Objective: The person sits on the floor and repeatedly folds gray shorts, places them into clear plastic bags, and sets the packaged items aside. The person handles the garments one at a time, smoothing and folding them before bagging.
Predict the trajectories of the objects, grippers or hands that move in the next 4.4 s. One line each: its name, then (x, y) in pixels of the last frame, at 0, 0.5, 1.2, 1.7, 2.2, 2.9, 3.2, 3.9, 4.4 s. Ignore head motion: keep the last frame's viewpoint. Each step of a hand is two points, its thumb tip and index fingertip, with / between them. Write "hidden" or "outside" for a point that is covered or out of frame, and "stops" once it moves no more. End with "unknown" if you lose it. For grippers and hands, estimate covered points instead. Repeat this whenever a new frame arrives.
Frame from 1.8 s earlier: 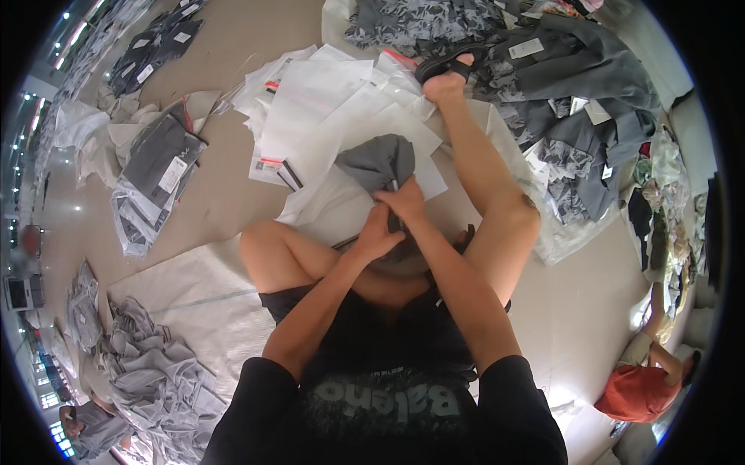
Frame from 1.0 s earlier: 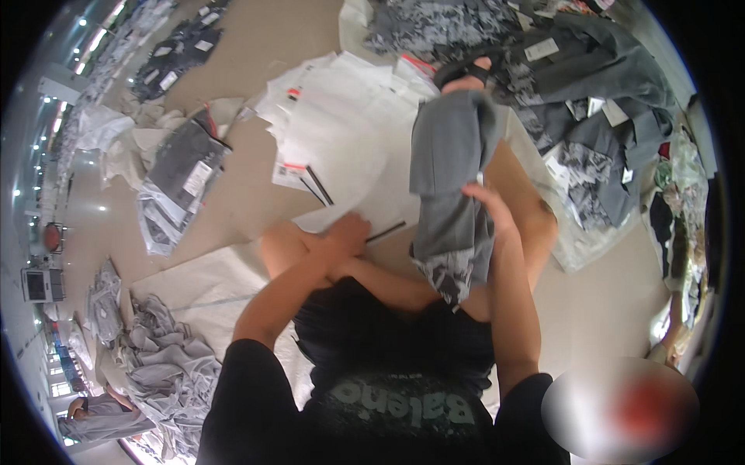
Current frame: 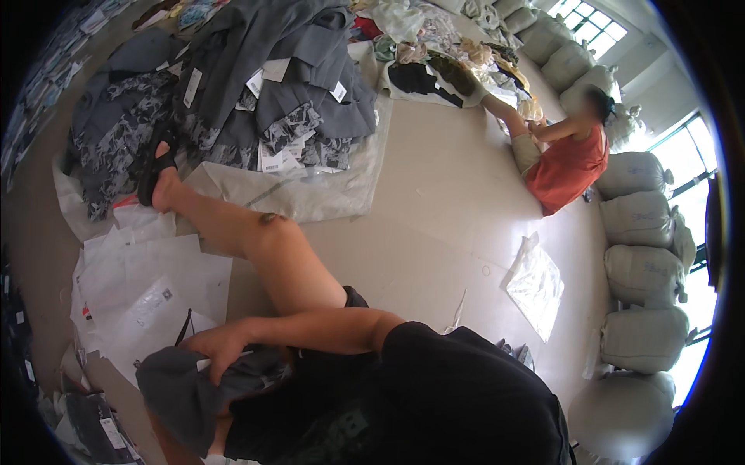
gray garment with patterned cuffs: (204, 384) (218, 394) (213, 348) (196, 357) (188, 351) (191, 355) (182, 341) stops
clear plastic bag with black zipper: (149, 325) (151, 326) (165, 338) (159, 327) (157, 317) (143, 299) (137, 289) (151, 293) (160, 305)
left hand: (177, 372)/(174, 374) (144, 366)/(146, 368) (155, 375)/(149, 356) (151, 362)/(139, 350) (172, 365)/(165, 358) (154, 372)/(143, 365) (170, 384)/(158, 375) (175, 376)/(160, 361) (198, 387)/(175, 373)
right hand: (219, 385)/(182, 372) (237, 392)/(208, 384) (209, 347)/(207, 334) (193, 352)/(192, 341) (189, 354)/(181, 335) (189, 345)/(183, 343) (187, 337)/(181, 326) (187, 329)/(183, 329) (185, 328)/(180, 324)

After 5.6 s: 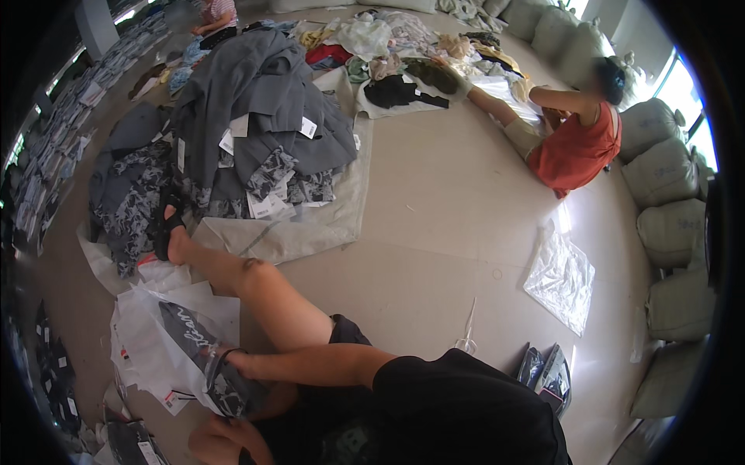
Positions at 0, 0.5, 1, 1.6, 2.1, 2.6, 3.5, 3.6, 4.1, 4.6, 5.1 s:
gray garment with patterned cuffs: (207, 355) (208, 357) (209, 366) (197, 360) (157, 360) (175, 347) (189, 400) (202, 410) (214, 425) (209, 422) (203, 419)
clear plastic bag with black zipper: (186, 343) (192, 343) (191, 352) (193, 363) (158, 363) (181, 350) (187, 398) (202, 410) (214, 425) (209, 422) (203, 419)
left hand: (231, 417)/(214, 409) (239, 417)/(221, 416) (228, 413)/(213, 408) (255, 423)/(244, 418) (229, 390)/(224, 392) (196, 375)/(197, 380) (178, 402)/(168, 391) (193, 412)/(180, 399) (241, 444)/(223, 428) (240, 434)/(232, 427) outside/(198, 458)
right hand: (201, 349)/(200, 358) (201, 355)/(201, 353) (203, 370)/(200, 354) (205, 366)/(207, 349) (175, 351)/(164, 312) (214, 373)/(192, 357) (232, 421)/(204, 406) (249, 415)/(226, 401) (256, 437)/(246, 434) (243, 428)/(240, 426) (232, 422)/(231, 419)

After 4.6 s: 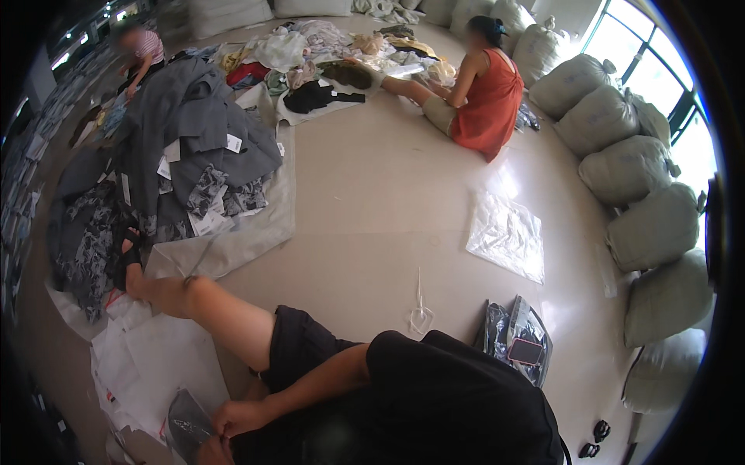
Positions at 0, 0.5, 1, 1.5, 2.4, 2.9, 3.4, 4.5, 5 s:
gray garment with patterned cuffs: (191, 428) (191, 430) (214, 446) (209, 421) hidden hidden hidden hidden hidden
clear plastic bag with black zipper: (191, 428) (191, 430) (214, 446) (211, 421) hidden hidden hidden hidden hidden
gray garment with patterned cuffs: hidden hidden hidden (119, 165) (119, 165) (119, 165) (87, 147) (195, 436) (148, 446)
left hand: (226, 442)/(217, 436) outside outside (160, 439)/(174, 436) (157, 451)/(157, 449) (202, 434)/(203, 436) (185, 421)/(188, 421) outside outside
right hand: (229, 437)/(226, 435) (216, 431)/(215, 428) (201, 416)/(197, 426) (171, 410)/(167, 404) (197, 383)/(189, 383) (160, 165)/(167, 154) (66, 155)/(62, 159) (174, 407)/(167, 417) (89, 352)/(81, 353)

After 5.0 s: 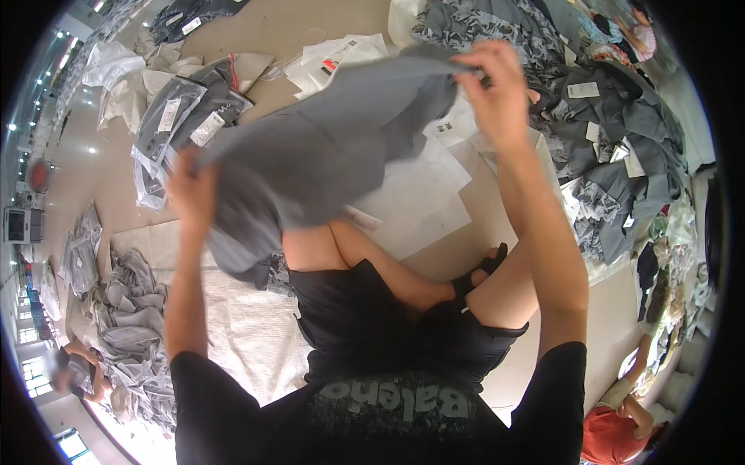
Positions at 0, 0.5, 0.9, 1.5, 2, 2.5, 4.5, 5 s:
gray garment with patterned cuffs: (314, 151) (367, 196) (367, 211) (351, 136) (402, 84) (450, 34) (407, 141) (410, 127)
left hand: (211, 163)/(200, 158) (289, 299)/(282, 281) (300, 297)/(308, 277) (203, 134)/(192, 122) outside unknown
right hand: (464, 74)/(463, 60) (455, 270)/(436, 251) (405, 288)/(394, 269) (482, 90)/(475, 81) outside unknown

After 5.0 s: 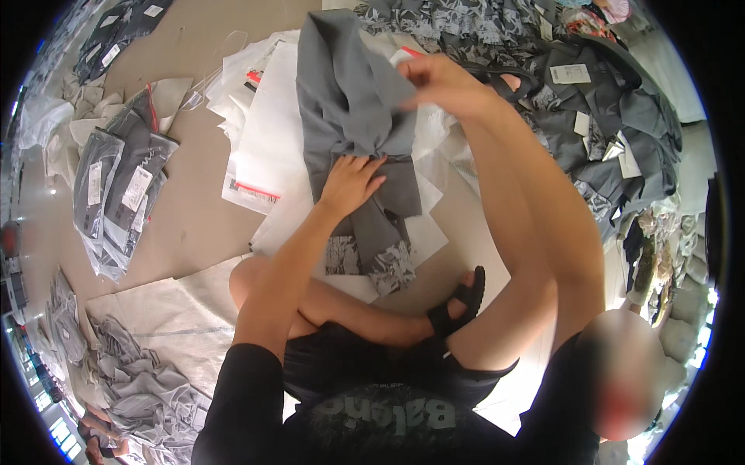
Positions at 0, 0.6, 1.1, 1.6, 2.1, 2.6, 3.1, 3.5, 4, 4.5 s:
gray garment with patterned cuffs: (361, 145) (372, 223) (357, 222) (365, 187) (367, 181) (371, 202) (361, 216) (357, 211) stops
left hand: (377, 182)/(379, 161) (331, 222)/(324, 218) (338, 232)/(329, 231) (340, 210)/(336, 211) (353, 202)/(347, 202) (302, 204)/(300, 202) (317, 202)/(299, 176) (325, 202)/(313, 199) (331, 211)/(324, 200) (361, 221)/(346, 207)
right hand: (404, 110)/(391, 98) (404, 199)/(410, 176) (381, 219)/(404, 182) (394, 209)/(394, 201) (392, 208)/(390, 200) (357, 261)/(351, 232) (380, 215)/(376, 200) (387, 203)/(400, 191) (380, 200)/(396, 189) (356, 210)/(374, 190)

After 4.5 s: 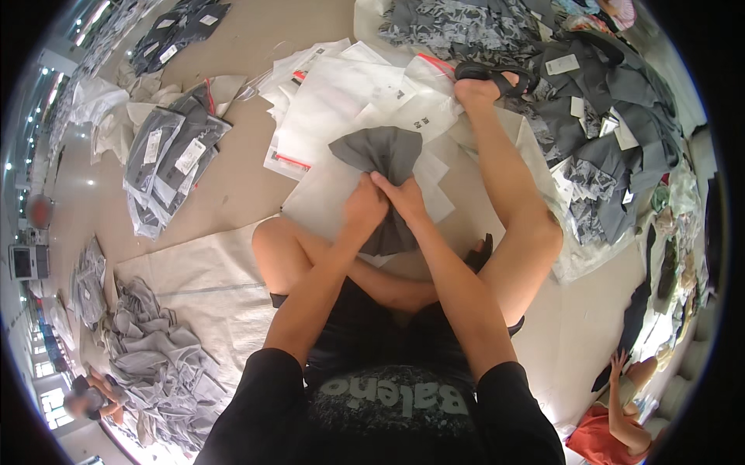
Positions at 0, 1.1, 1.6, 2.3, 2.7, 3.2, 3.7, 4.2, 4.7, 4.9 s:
gray garment with patterned cuffs: (382, 180) (448, 177) (440, 193) (438, 191) (427, 188) (437, 178) (442, 187) (439, 197) (465, 190) (471, 193)
clear plastic bag with black zipper: hidden (350, 155) (375, 182) (354, 214) (420, 144) (432, 128) (449, 166) (435, 173) (385, 210) (388, 207)
left hand: (384, 192)/(372, 181) (307, 149)/(325, 123) (369, 225)/(369, 217) (402, 202)/(403, 185) (359, 169)/(361, 153) (337, 123)/(346, 119) (385, 177)/(382, 157) (393, 182)/(399, 172) (380, 237)/(392, 229) (379, 227)/(385, 219)
right hand: (380, 179)/(398, 170) (449, 179)/(448, 166) (436, 187)/(437, 182) (436, 190)/(427, 171) (422, 195)/(414, 173) (439, 202)/(432, 171) (443, 211)/(439, 176) (442, 215)/(435, 183) (470, 208)/(468, 176) (476, 207)/(471, 176)

